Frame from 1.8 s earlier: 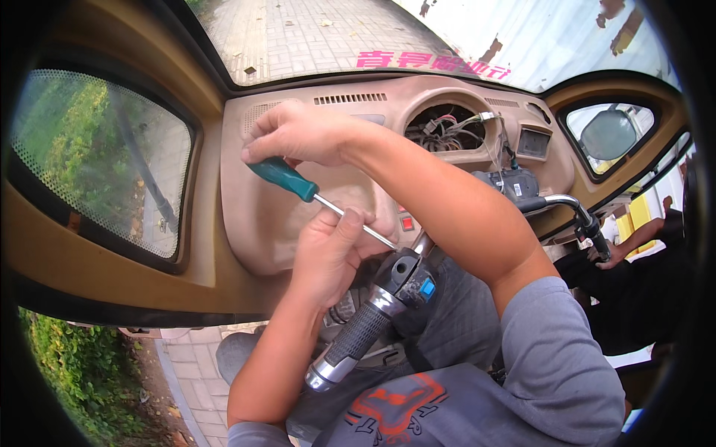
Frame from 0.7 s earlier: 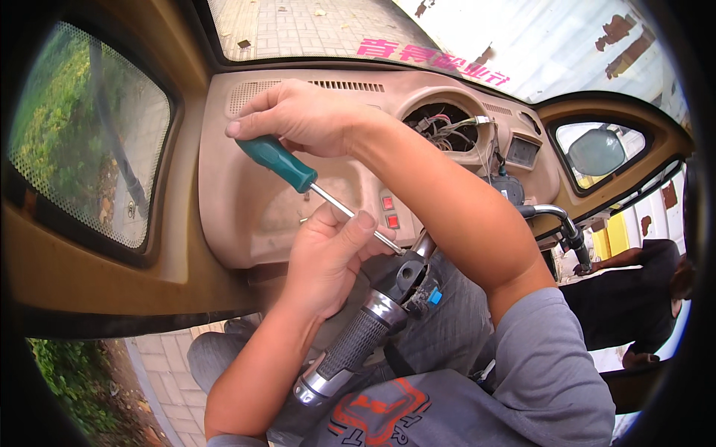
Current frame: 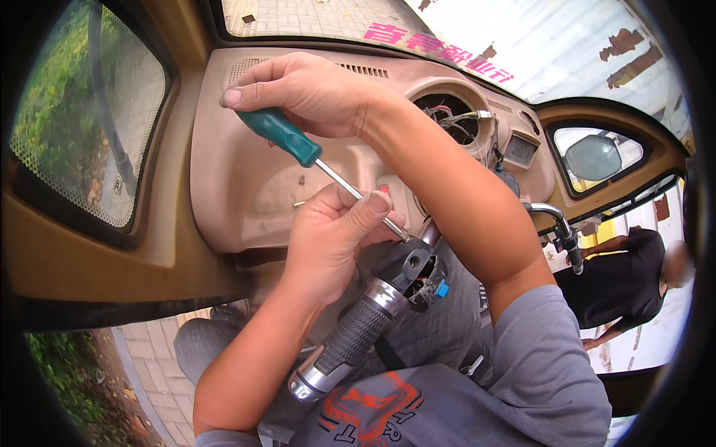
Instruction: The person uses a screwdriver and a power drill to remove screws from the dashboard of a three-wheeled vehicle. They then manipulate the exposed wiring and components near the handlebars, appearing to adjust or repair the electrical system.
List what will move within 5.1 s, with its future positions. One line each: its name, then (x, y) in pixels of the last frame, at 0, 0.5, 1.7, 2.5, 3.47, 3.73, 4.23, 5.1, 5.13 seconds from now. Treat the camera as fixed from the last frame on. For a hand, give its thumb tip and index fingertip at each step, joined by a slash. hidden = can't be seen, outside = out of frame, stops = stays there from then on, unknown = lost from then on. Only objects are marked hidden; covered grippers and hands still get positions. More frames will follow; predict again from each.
green-handled screwdriver: (313, 158) (317, 152) (534, 134) (323, 127) (309, 174) (262, 149) (320, 182) (326, 179) (327, 177)
left hand: (371, 198)/(384, 195) (369, 179)/(387, 186) (315, 184)/(313, 180) (382, 253)/(397, 244) (386, 254)/(402, 245) (385, 253)/(404, 249) (377, 244)/(398, 249) (384, 223)/(404, 228) (384, 220)/(405, 227)
right hand: (238, 98)/(231, 109) (239, 64)/(230, 89) (566, 63)/(552, 36) (261, 34)/(230, 47) (285, 129)/(273, 153) (292, 133)/(281, 152) (252, 112)/(251, 125) (247, 141)/(251, 130) (248, 137)/(251, 128)

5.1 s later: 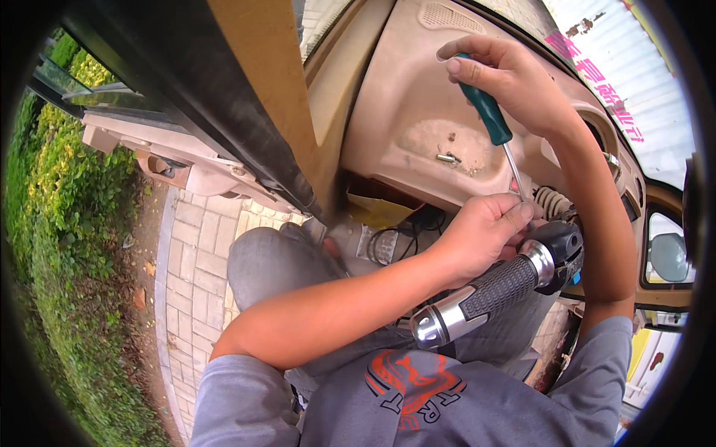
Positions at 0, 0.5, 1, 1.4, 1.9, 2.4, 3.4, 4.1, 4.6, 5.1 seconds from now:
green-handled screwdriver: (502, 140) (501, 142) (449, 100) (397, 56) (397, 54) (423, 76) (399, 56) (419, 86) (448, 117) (486, 140)
left hand: (531, 204)/(540, 220) (535, 205)/(542, 223) (493, 165)/(506, 173) (474, 151)/(487, 143) (474, 138)/(490, 132) (474, 140)/(493, 137) (463, 145)/(483, 142) (469, 149)/(494, 151) (508, 183)/(524, 189) (524, 202)/(526, 210)
right hand: (449, 67)/(444, 63) (447, 75)/(442, 68) (402, 54)/(399, 62) (383, 34)/(379, 39) (384, 33)/(382, 37) (396, 70)/(398, 69) (384, 51)/(381, 54) (380, 60)/(382, 62) (407, 62)/(402, 63) (432, 61)/(422, 70)

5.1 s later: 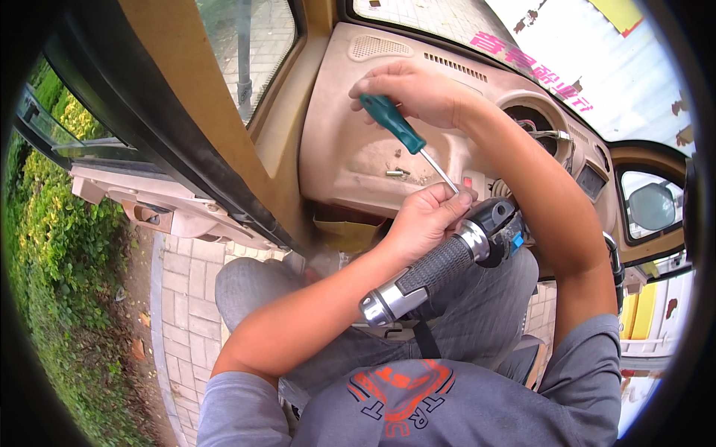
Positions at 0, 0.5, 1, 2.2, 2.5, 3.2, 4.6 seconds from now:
green-handled screwdriver: (418, 148) (417, 145) (418, 142) (429, 142) (430, 142) (451, 113) (469, 155)
left hand: (465, 193)/(472, 201) (468, 189)/(464, 204) (473, 188)/(475, 198) (479, 196)/(484, 187) (478, 200)/(489, 194) (474, 196)/(485, 198) (438, 198)/(458, 191)
right hand: (358, 90)/(355, 100) (351, 100)/(354, 105) (367, 80)/(359, 92) (376, 92)/(370, 91) (382, 90)/(369, 95) (457, 65)/(448, 57) (481, 271)/(493, 213)

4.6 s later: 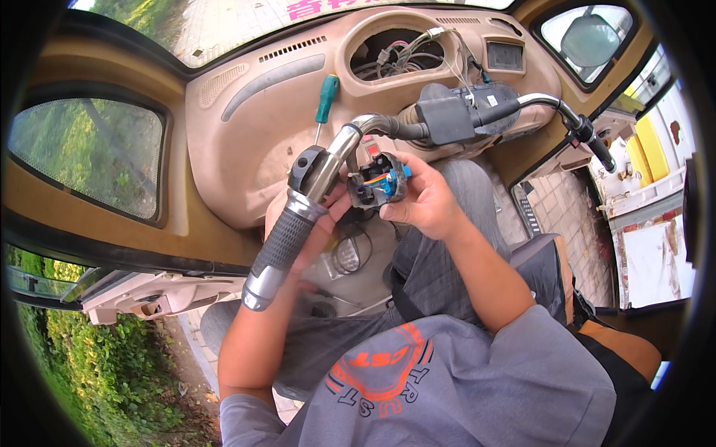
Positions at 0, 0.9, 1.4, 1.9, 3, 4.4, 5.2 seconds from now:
green-handled screwdriver: (321, 120) (321, 120) (321, 120) (321, 120) (321, 120) (323, 115) (528, 224)
black switch housing with blue buttons: (377, 182) (388, 172) (387, 171) (387, 173) (388, 177) (376, 186) (387, 170)
left hand: (302, 176)/(325, 157) (289, 166)/(347, 166) (309, 166)/(338, 167) (307, 170)/(342, 177) (309, 166)/(332, 168) (397, 212)/(372, 158) (411, 189)/(379, 169)
right hand: (382, 215)/(373, 154) (408, 187)/(373, 149) (410, 188)/(371, 155) (408, 194)/(373, 153) (404, 202)/(376, 154) (350, 93)/(339, 87) (528, 227)/(502, 211)

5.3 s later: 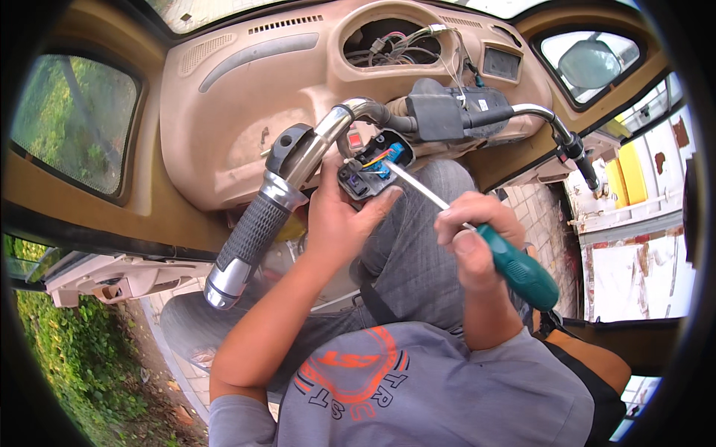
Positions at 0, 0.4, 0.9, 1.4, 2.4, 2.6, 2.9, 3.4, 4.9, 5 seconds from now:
green-handled screwdriver: (481, 231) (451, 230) (455, 214) (458, 206) (448, 225) (464, 207) (488, 213) (529, 200) (472, 182) (478, 183)
black switch housing with blue buttons: (375, 165) (373, 171) (372, 173) (372, 172) (373, 170) (373, 171) (370, 168) (422, 160) (372, 170) (370, 171)
left hand: (392, 189)/(362, 156) (386, 196)/(359, 154) (393, 199)/(365, 149) (394, 198)/(365, 148) (392, 193)/(362, 152) (393, 195)/(363, 153) (393, 195)/(361, 147) (325, 176)/(371, 169) (377, 196)/(351, 152) (377, 196)/(349, 152)
right hand: (456, 237)/(447, 215) (420, 229)/(411, 222) (435, 207)/(415, 209) (446, 190)/(409, 188) (427, 213)/(402, 200) (446, 195)/(411, 189) (501, 198)/(458, 189) (522, 189)/(492, 174) (465, 170)/(441, 150) (496, 164)/(460, 149)

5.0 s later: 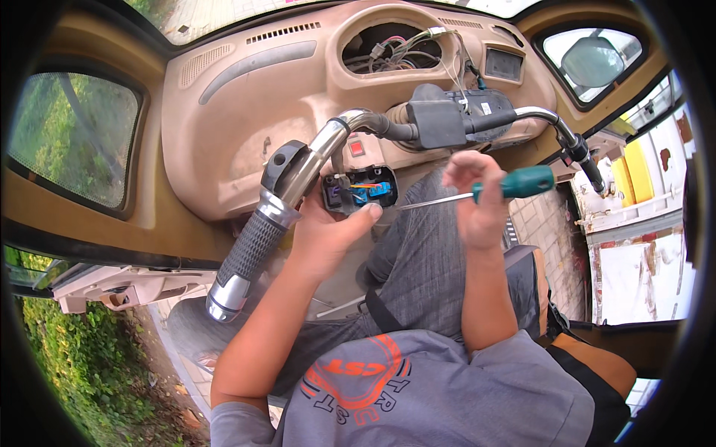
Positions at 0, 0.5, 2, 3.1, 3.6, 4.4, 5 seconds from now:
green-handled screwdriver: (477, 193) (420, 193) (422, 211) (410, 226) (517, 161) (506, 90) (498, 150)
black switch housing with blue buttons: (359, 190) (397, 173) (362, 191) (359, 196) stops
oval instrument cluster with grey back: (474, 112) (474, 112) (474, 112) (474, 112) (474, 112) (478, 54) (385, 44)
left hand: (376, 207)/(347, 162) (357, 206)/(346, 163) (319, 214)/(327, 184) (359, 180)/(348, 149) (419, 197)/(423, 176) (448, 51)/(444, 33) (348, 31)/(343, 31)
right hand: (495, 172)/(459, 157) (383, 197)/(392, 181) (396, 221)/(404, 205) (384, 233)/(394, 221) (508, 149)/(499, 150) (514, 73)/(490, 74) (498, 134)/(484, 136)

